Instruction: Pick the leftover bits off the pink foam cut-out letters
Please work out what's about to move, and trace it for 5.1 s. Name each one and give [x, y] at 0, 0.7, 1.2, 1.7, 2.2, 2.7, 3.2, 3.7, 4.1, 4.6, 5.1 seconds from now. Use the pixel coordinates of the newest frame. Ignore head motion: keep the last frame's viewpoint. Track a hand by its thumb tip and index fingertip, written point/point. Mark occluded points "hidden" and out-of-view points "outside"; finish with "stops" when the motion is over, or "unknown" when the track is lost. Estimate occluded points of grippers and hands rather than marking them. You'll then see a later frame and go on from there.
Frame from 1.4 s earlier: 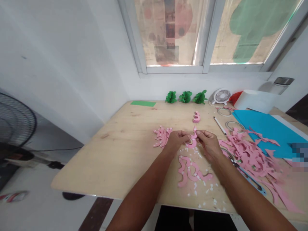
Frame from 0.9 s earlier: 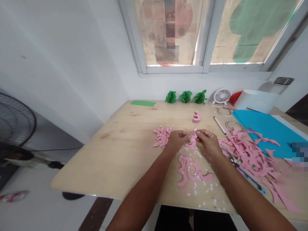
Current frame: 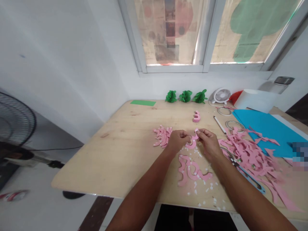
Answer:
pink curved foam cut-out: [194, 141] [195, 141] [195, 142] [192, 139] [193, 139] [195, 139] [195, 138] [191, 136] stops
left hand: [192, 138]/[191, 139] [192, 140]/[192, 141] [193, 141]/[193, 142] [190, 135]/[189, 137] [192, 136]/[190, 137] [194, 137]/[193, 133] stops
right hand: [196, 132]/[196, 133] [198, 132]/[197, 134] [198, 132]/[197, 133] [197, 131]/[195, 134] [193, 134]/[196, 139] [195, 134]/[197, 139] [195, 134]/[198, 139] [193, 134]/[194, 139] [189, 138]/[190, 139] [191, 138]/[191, 142] [192, 139]/[192, 143]

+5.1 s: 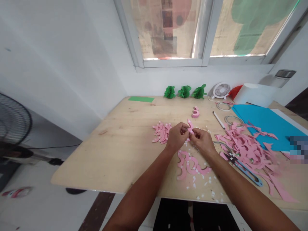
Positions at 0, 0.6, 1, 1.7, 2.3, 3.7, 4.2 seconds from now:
left hand: [187, 133]/[189, 129] [189, 131]/[188, 133] [188, 130]/[187, 132] [186, 129]/[185, 130] [185, 127]/[184, 129] stops

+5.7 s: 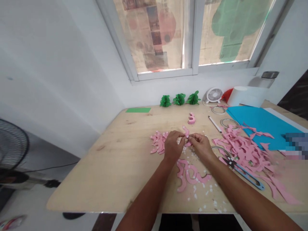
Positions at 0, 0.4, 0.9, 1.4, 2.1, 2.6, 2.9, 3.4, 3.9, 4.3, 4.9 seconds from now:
pink curved foam cut-out: [187, 137] [187, 137] [187, 137] [186, 136] [184, 137] [182, 141] [185, 143] [186, 147] stops
left hand: [185, 138]/[187, 138] [186, 139]/[189, 138] [185, 139]/[186, 140] [186, 138]/[186, 138] [181, 135]/[181, 133] [181, 135]/[180, 137] [185, 138]/[185, 140] [183, 137]/[183, 140] [184, 138]/[186, 138] [184, 139]/[188, 138] [184, 139]/[186, 139]

